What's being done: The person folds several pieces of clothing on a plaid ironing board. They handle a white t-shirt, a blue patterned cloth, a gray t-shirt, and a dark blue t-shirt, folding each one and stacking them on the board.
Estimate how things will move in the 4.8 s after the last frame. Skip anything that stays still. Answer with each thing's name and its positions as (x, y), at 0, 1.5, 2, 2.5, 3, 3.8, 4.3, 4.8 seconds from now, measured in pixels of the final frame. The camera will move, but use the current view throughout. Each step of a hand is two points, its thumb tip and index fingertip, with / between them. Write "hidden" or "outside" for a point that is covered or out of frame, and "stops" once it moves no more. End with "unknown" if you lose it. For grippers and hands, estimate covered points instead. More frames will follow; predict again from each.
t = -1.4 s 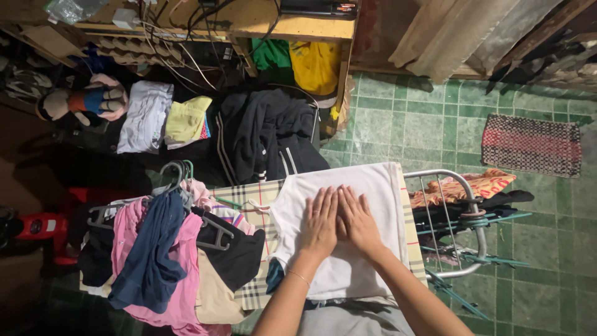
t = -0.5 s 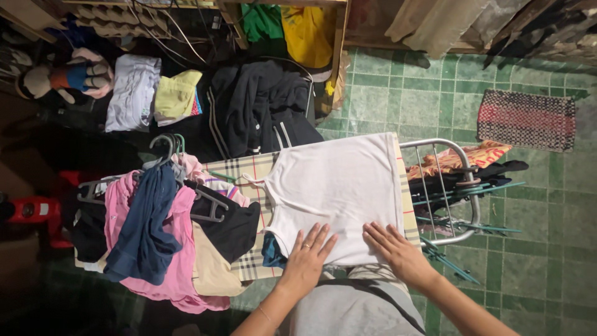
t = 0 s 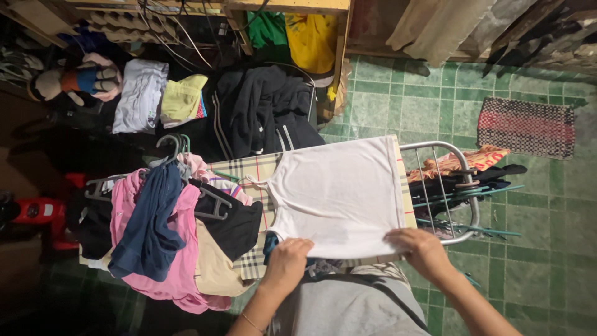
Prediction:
white camisole top: (336, 198) (332, 183) (336, 175) (332, 175) (338, 174) (358, 169) (361, 174) (355, 176)
left hand: (302, 252)/(310, 245) (292, 207)/(289, 206) (282, 163)/(279, 162) (283, 169)/(269, 159) (290, 183)/(279, 185) (370, 182)/(359, 169) (354, 187)/(351, 178) (338, 186)/(326, 181)
right hand: (403, 251)/(390, 239) (396, 195)/(400, 198) (386, 150)/(391, 152) (357, 164)/(362, 156) (321, 181)/(333, 149) (397, 159)/(358, 158) (379, 185)/(378, 159) (374, 191)/(374, 158)

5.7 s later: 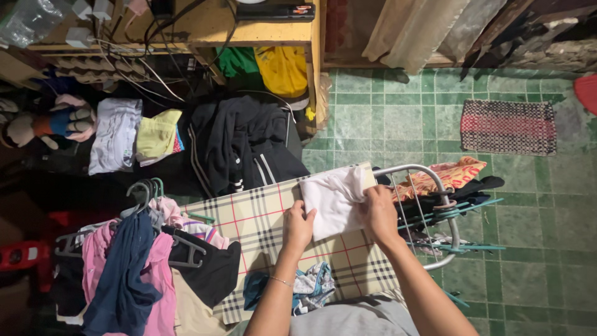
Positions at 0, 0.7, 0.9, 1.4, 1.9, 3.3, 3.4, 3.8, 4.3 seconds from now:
white camisole top: (336, 201) (323, 203) (307, 216) stops
blue patterned underwear: (297, 287) (297, 287) (297, 287) (280, 282) (278, 267) (286, 218) (287, 229) (279, 211) (287, 226)
left hand: (316, 210)/(307, 208) (306, 219)/(294, 212) (281, 239)/(273, 230) (265, 280)/(262, 272) (265, 290)/(272, 255) (204, 251)/(199, 225) (200, 247)/(186, 230) (205, 229)/(204, 222) (210, 246)/(200, 230)
right hand: (358, 204)/(365, 192) (351, 201)/(364, 177) (316, 250)/(309, 232) (286, 274)/(275, 263) (288, 246)/(277, 242) (367, 194)/(360, 176) (372, 197)/(367, 181) (354, 211)/(336, 201) (367, 207)/(349, 209)

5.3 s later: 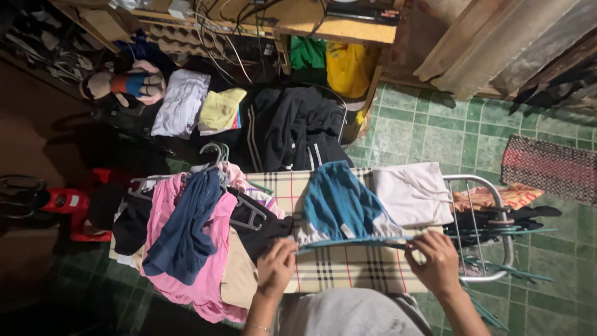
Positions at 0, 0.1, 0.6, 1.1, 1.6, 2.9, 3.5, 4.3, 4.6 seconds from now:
blue patterned underwear: (345, 210) (346, 218) (351, 225) (349, 229) (352, 228) (347, 231) (348, 227) (349, 240) (349, 280)
left hand: (291, 250)/(295, 248) (292, 259)/(296, 256) (308, 268)/(296, 266) (305, 248)/(304, 243) (335, 270)/(345, 255) (339, 263)/(337, 254) (337, 243)/(338, 241) (341, 252)/(339, 248) (342, 261)/(342, 265)
right hand: (407, 248)/(412, 245) (403, 262)/(412, 257) (416, 257)/(416, 258) (408, 244)/(415, 238) (367, 274)/(362, 264) (367, 265)/(362, 251) (366, 252)/(361, 242) (367, 253)/(371, 247) (373, 250)/(377, 250)

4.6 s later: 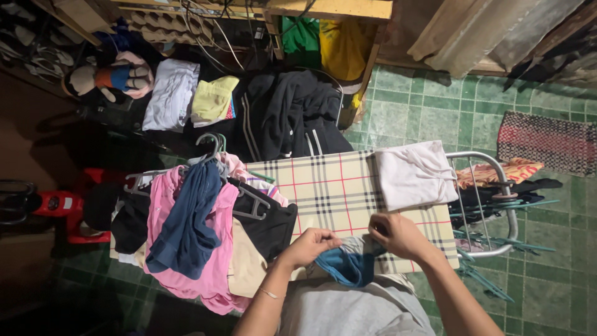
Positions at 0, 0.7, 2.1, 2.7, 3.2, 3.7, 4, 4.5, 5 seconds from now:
blue patterned underwear: (348, 260) (347, 226) (356, 229) (348, 226) (348, 230) (347, 233) (346, 237) (350, 226) (347, 225)
left hand: (341, 243)/(340, 246) (323, 227)/(310, 226) (345, 220)/(354, 213) (344, 228)/(347, 210) (337, 230)/(336, 220) (333, 233)/(337, 229) (333, 234)/(338, 227) (341, 253)/(340, 226) (342, 226)/(334, 210)
right hand: (371, 229)/(374, 229) (319, 264)/(329, 220) (386, 214)/(392, 209) (349, 228)/(346, 218) (359, 255)/(342, 229) (356, 243)/(349, 221) (358, 260)/(343, 231) (360, 233)/(350, 223) (352, 224)/(350, 216)

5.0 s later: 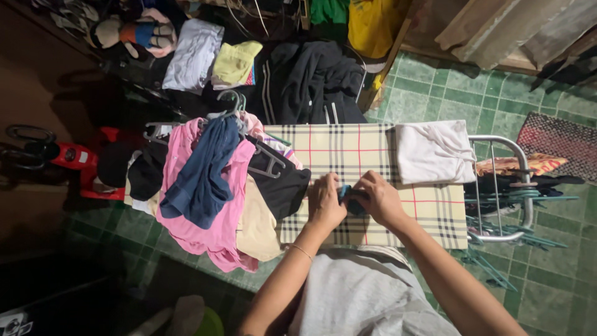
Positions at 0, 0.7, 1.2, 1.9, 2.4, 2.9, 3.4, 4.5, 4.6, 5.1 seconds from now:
blue patterned underwear: (351, 198) (353, 197) (360, 183) (367, 180) (360, 177) (357, 186) (355, 184) (354, 185) (354, 183) (347, 181)
left hand: (345, 199)/(339, 183) (347, 192)/(344, 185) (349, 182)/(348, 169) (359, 188)/(358, 176) (345, 175)/(347, 172) (349, 193)/(348, 181) (349, 179)/(341, 171) (349, 203)/(345, 189) (350, 196)/(343, 185) (338, 169)/(338, 167)
right hand: (355, 197)/(355, 189) (356, 194)/(360, 190) (367, 183)/(365, 170) (379, 173)/(380, 170) (362, 190)/(367, 173) (362, 180)/(364, 178) (366, 186)/(365, 177) (369, 172)/(373, 169) (368, 173)/(371, 169) (352, 203)/(351, 173)

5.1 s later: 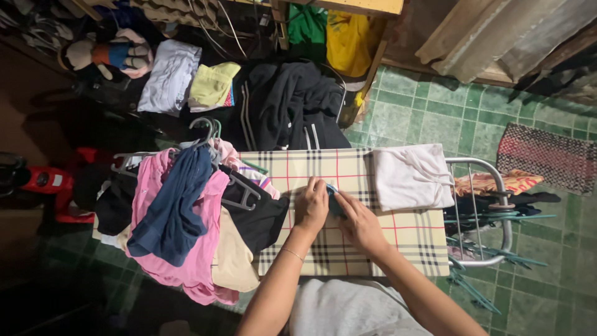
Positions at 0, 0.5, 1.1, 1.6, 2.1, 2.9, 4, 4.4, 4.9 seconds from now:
blue patterned underwear: (333, 201) (336, 196) (452, 191) (451, 187) (454, 164) stops
dark blue t-shirt: (172, 207) (172, 207) (172, 207) (172, 207) (172, 207) (172, 207) (126, 222) (114, 217) (119, 210)
left hand: (325, 189)/(324, 186) (329, 195)/(331, 187) (445, 199)/(453, 180) (445, 195)/(450, 174) (377, 183)/(371, 156) (190, 222)/(162, 215) (150, 182)/(144, 180) (130, 156)/(127, 161) (159, 167)/(152, 174)
right hand: (338, 223)/(337, 193) (353, 207)/(344, 187) (474, 201)/(473, 179) (465, 199)/(478, 171) (407, 177)/(415, 151) (220, 204)/(209, 196) (169, 199)/(169, 183) (162, 203)/(157, 189) (159, 208)/(158, 167)

